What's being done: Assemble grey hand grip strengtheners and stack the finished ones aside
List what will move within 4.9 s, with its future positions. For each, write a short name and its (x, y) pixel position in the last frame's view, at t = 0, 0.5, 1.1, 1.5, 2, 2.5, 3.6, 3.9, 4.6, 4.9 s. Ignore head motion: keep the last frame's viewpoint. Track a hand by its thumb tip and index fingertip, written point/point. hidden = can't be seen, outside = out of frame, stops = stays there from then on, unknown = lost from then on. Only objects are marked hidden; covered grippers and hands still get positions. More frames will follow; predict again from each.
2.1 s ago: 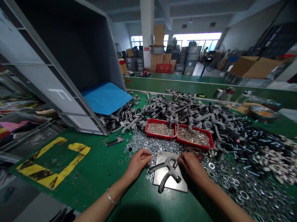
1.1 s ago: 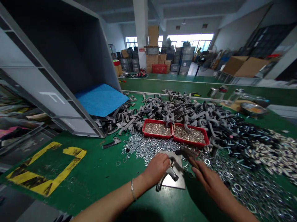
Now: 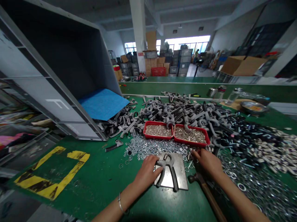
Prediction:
red-handled screwdriver: (196, 149) (197, 144) (181, 151) (171, 150) (181, 151) stops
steel coil spring: hidden (189, 155) (166, 157) stops
left hand: (161, 167)/(161, 161) (164, 170)/(165, 160) (165, 170)/(164, 159) (165, 170)/(165, 159) (160, 143)/(161, 141) (152, 129)/(151, 129) (145, 168)/(145, 170) (150, 169)/(150, 167) (166, 162)/(166, 162) (167, 162)/(165, 163)
right hand: (191, 150)/(198, 158) (191, 147)/(192, 147) (174, 153)/(176, 154) (166, 153)/(169, 152) (187, 146)/(190, 146) (160, 131)/(161, 128) (168, 163)/(167, 166) (169, 163)/(166, 165) (169, 163)/(168, 166) (176, 172)/(168, 165)

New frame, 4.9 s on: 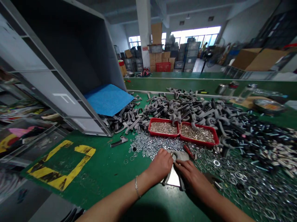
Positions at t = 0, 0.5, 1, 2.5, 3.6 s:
claw hammer with wooden handle: (213, 184) hidden hidden (207, 165) (205, 164)
left hand: (173, 161)/(171, 162) (168, 140)/(168, 139) (161, 130)/(159, 126) (180, 149)/(181, 152) (179, 154)/(178, 153)

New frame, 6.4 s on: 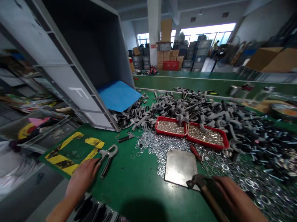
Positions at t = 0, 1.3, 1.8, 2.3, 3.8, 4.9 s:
claw hammer with wooden handle: (207, 196) (200, 196) stops
grey and black gripper handle piece: (126, 138) (126, 138) (126, 138) (126, 138) (129, 137) (175, 180)
steel coil spring: hidden hidden hidden (220, 212) (204, 176) (196, 176)
left hand: (99, 164)/(99, 160) (142, 154)/(145, 154) (140, 157)/(141, 158) (176, 184)/(176, 182) (125, 141)/(129, 132) (182, 177)/(178, 170)

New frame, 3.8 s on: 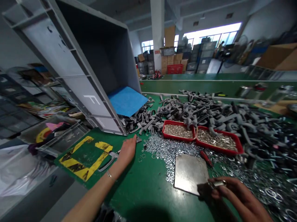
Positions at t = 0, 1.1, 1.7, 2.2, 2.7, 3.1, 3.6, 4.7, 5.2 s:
grey and black gripper handle piece: (137, 141) (186, 186) (189, 196) (180, 170) (184, 175) (187, 180) (197, 184) (191, 190) (195, 190)
steel coil spring: (218, 184) (210, 183) (191, 180) (180, 163) (182, 165) (183, 168) (196, 169) (188, 171) (191, 178)
left hand: (134, 144)/(137, 136) (194, 184)/(189, 176) (195, 188)/(196, 191) (185, 163)/(185, 168) unknown
right hand: (220, 189)/(215, 181) (212, 184)/(210, 182) (200, 167)/(198, 169) (202, 172)/(197, 170) (198, 184)/(195, 185) (207, 196)/(198, 177) (275, 158)/(274, 159) (210, 198)/(209, 193) (210, 200)/(206, 201)

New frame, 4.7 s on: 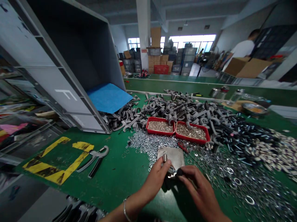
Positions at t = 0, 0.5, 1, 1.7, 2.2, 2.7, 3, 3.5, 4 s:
grey and black gripper handle piece: (168, 175) (171, 174) (166, 173) (164, 176) (164, 177) (166, 176) (165, 175) (165, 172) (166, 167)
steel coil spring: (165, 158) (167, 163) (161, 161) (161, 163) (160, 163) (162, 165) (160, 164) (161, 160) (161, 155)
black adjustment knob screw: (179, 173) (177, 176) (173, 173) (171, 177) (169, 179) (171, 179) (170, 175) (171, 173) (172, 167)
left hand: (170, 160)/(172, 165) (171, 165)/(171, 168) (167, 163)/(167, 167) (166, 166)/(165, 170) (166, 167)/(165, 172) (167, 168)/(167, 171) (166, 165)/(166, 169) (166, 161)/(165, 166) (166, 158)/(167, 161)
right hand: (181, 177)/(181, 173) (179, 177)/(177, 179) (173, 176)/(171, 177) (170, 184)/(171, 185) (165, 188)/(168, 188) (172, 174)/(169, 195) (169, 177)/(170, 184) (168, 178)/(171, 179) (169, 173)/(170, 170)

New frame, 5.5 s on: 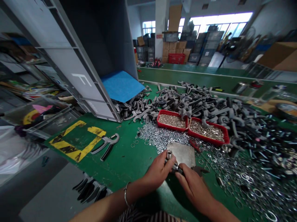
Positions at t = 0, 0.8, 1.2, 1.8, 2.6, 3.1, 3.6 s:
grey and black gripper handle piece: (173, 167) (167, 183) (175, 174) (174, 175) (188, 173) (186, 170) (190, 179)
steel coil spring: (169, 155) (167, 159) (170, 162) (170, 160) (186, 170) (183, 161) (186, 175)
black adjustment knob screw: (180, 170) (178, 174) (180, 176) (179, 177) (192, 174) (190, 171) (192, 183)
left hand: (174, 158)/(174, 162) (172, 162)/(174, 166) (175, 165)/(175, 168) (176, 166)/(175, 169) (190, 166)/(190, 167) (185, 165)/(187, 166) (190, 172)/(191, 174)
right hand: (176, 173)/(177, 177) (177, 182)/(174, 169) (180, 172)/(180, 187) (179, 181)/(178, 186) (191, 168)/(186, 180) (189, 174)/(187, 181) (194, 177)/(184, 189)

